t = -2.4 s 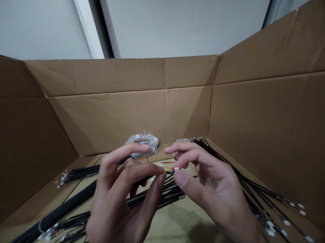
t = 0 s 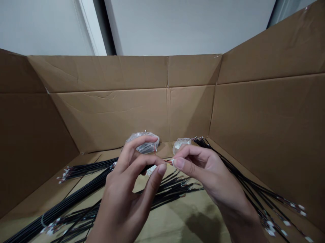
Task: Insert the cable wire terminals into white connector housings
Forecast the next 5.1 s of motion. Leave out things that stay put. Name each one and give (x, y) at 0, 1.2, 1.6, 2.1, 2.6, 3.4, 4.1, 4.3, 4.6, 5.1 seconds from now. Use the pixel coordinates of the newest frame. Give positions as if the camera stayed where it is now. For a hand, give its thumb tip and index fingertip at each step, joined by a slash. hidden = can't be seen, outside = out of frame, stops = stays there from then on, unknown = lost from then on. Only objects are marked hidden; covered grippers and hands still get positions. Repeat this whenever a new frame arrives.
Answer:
black cable with colored wires: (145, 169) (143, 172) (142, 172) (143, 174) (169, 163) (171, 164) stops
left hand: (158, 164)/(163, 170) (147, 164)/(158, 158) (146, 160)/(156, 154) (147, 163)/(160, 159) (157, 168)/(171, 167) (152, 169)/(169, 166) (152, 170)/(169, 167) (152, 171)/(169, 167) (152, 173)/(168, 169) (154, 172)/(170, 169)
right hand: (166, 164)/(173, 172) (171, 159)/(175, 166) (170, 159)/(174, 167) (170, 158)/(174, 165) (175, 153)/(178, 163) (173, 155)/(177, 168) (174, 158)/(178, 171) (174, 157)/(179, 172) (173, 160)/(180, 177) (172, 160)/(179, 176)

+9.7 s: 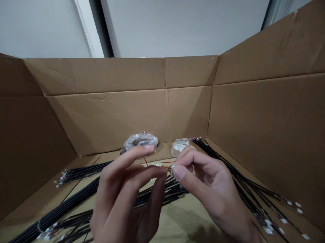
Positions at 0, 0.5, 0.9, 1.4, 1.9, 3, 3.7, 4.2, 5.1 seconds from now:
black cable with colored wires: (168, 169) (168, 170) (167, 170) (164, 175) (165, 176) (145, 180) (156, 164) (153, 165) (150, 167)
white connector housing: (173, 170) (172, 172) (171, 172) (171, 178) (171, 179) (171, 171) (152, 153) (143, 151) (140, 155)
left hand: (152, 173)/(165, 170) (153, 172)/(167, 171) (153, 174)/(164, 170) (148, 172)/(163, 175) (149, 174)/(162, 175) (160, 165)/(166, 169) (155, 151)/(159, 161) (150, 150)/(153, 161) (148, 151)/(149, 166)
right hand: (169, 166)/(175, 180) (169, 168)/(175, 182) (169, 169)/(175, 184) (169, 180)/(167, 175) (169, 179)/(164, 177) (170, 171)/(160, 167) (165, 165)/(162, 175) (163, 167)/(160, 173) (157, 167)/(161, 177)

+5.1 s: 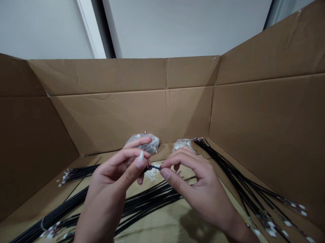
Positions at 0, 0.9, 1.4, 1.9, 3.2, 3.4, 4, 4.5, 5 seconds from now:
white connector housing: (141, 156) (140, 155) (146, 155) (149, 157) (151, 164) (151, 164) (151, 164) (154, 165) (158, 166)
left hand: (149, 152)/(150, 167) (148, 151)/(148, 162) (152, 156)/(152, 164) (151, 159)/(152, 163) (158, 158)/(154, 164) (152, 161)/(149, 176) (148, 161)/(147, 175) (151, 163)/(150, 175) (152, 162)/(153, 176)
right hand: (158, 168)/(161, 177) (153, 179)/(150, 190) (154, 175)/(156, 190) (158, 169)/(160, 186) (156, 176)/(158, 192) (156, 176)/(159, 193) (155, 178)/(159, 194) (155, 175)/(159, 190) (155, 174)/(159, 189)

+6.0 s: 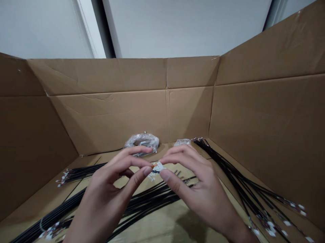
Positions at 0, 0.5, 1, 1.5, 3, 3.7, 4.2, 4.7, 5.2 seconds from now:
white connector housing: (160, 165) (163, 167) (165, 165) (168, 163) (163, 164) (162, 165) (161, 170) (161, 169) (163, 166)
left hand: (149, 167)/(152, 173) (152, 169)/(157, 175) (154, 164)/(160, 170) (149, 165)/(164, 162) (150, 164)/(156, 171) (152, 163)/(157, 170) (150, 168)/(158, 172) (152, 167)/(157, 175) (151, 168)/(158, 177)
right hand: (159, 169)/(157, 169) (161, 166)/(158, 175) (161, 164)/(159, 168) (163, 162)/(162, 167) (156, 168)/(160, 178) (152, 168)/(146, 174) (153, 168)/(144, 175) (152, 178)/(152, 172) (160, 166)/(161, 175)

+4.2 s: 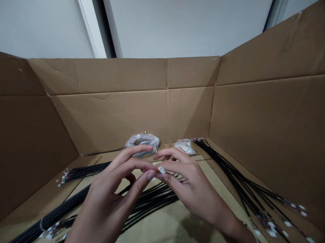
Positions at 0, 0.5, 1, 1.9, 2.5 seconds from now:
black cable with colored wires: (155, 171) (155, 172) (157, 172) (152, 168) (147, 170)
white connector housing: (161, 170) (162, 170) (164, 167) (161, 165) (168, 162)
left hand: (151, 169)/(158, 172) (152, 168)/(158, 176) (152, 169)/(159, 177) (152, 164)/(153, 169) (149, 170)/(152, 187)
right hand: (153, 169)/(144, 175) (153, 178)/(153, 172) (161, 167)/(162, 175) (158, 166)/(157, 173) (164, 160)/(159, 166)

